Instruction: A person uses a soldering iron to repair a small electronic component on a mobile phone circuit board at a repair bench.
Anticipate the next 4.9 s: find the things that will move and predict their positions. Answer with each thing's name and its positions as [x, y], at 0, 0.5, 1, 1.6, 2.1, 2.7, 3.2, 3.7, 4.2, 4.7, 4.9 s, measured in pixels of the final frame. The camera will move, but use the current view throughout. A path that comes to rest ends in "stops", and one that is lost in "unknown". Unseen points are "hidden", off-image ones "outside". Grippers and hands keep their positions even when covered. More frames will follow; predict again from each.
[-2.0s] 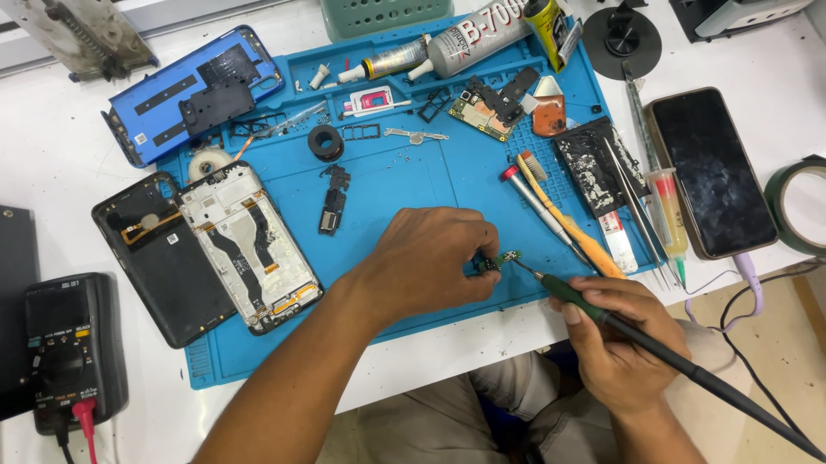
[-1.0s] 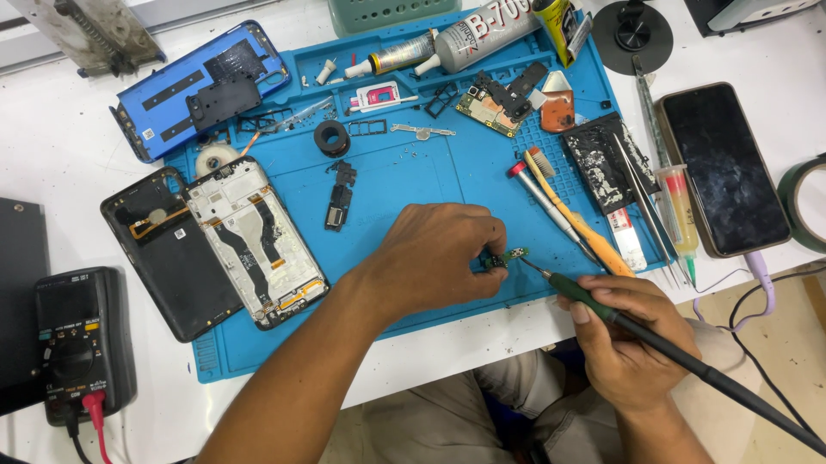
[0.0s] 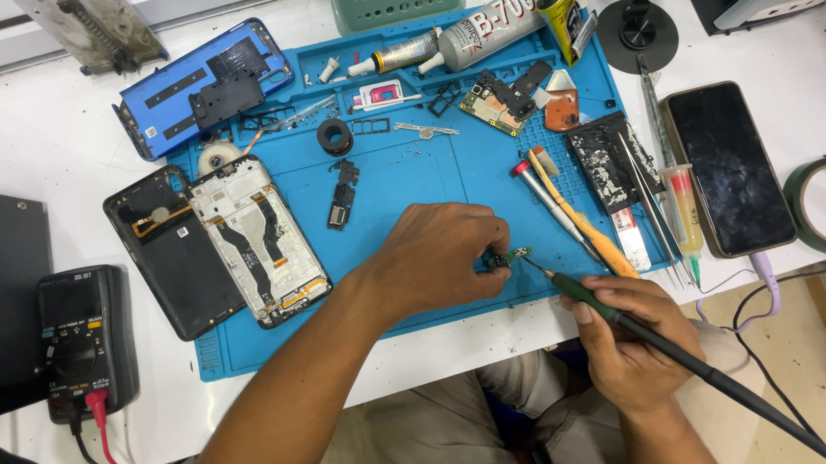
green and black soldering iron: [676, 353] [676, 353] [675, 354] [677, 354] [676, 355] [675, 352] [673, 353] [675, 352] [674, 355] [673, 351] [660, 344]

